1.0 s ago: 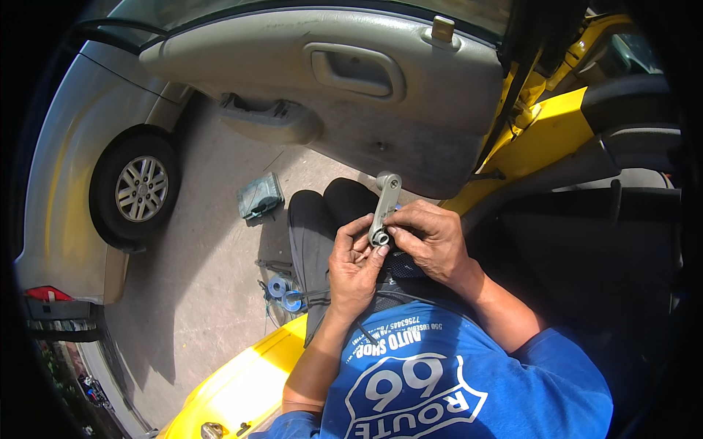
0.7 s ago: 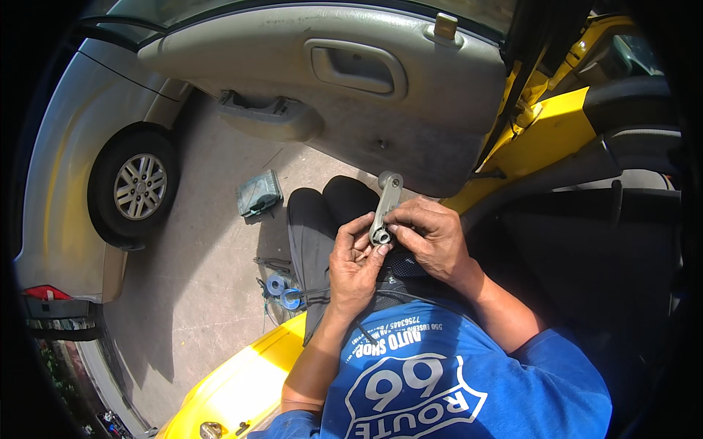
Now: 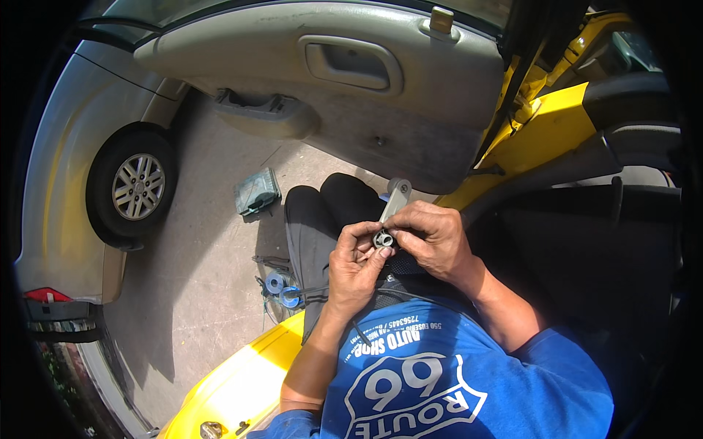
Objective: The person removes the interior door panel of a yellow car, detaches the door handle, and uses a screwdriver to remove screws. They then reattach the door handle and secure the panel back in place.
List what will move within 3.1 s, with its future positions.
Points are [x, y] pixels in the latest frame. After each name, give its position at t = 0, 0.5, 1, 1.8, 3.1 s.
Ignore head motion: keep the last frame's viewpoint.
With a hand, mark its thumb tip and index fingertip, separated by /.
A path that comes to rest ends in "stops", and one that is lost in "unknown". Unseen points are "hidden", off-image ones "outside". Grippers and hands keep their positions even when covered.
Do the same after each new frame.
gray window crank handle: [392, 211] [391, 208] [387, 210] [388, 209] [378, 218]
left hand: [388, 249]/[379, 224] [370, 239]/[368, 215] [366, 239]/[365, 218] [372, 241]/[370, 219] [361, 242]/[360, 222]
right hand: [398, 232]/[390, 222] [389, 229]/[379, 218] [383, 231]/[371, 224] [387, 234]/[379, 224] [374, 242]/[368, 232]

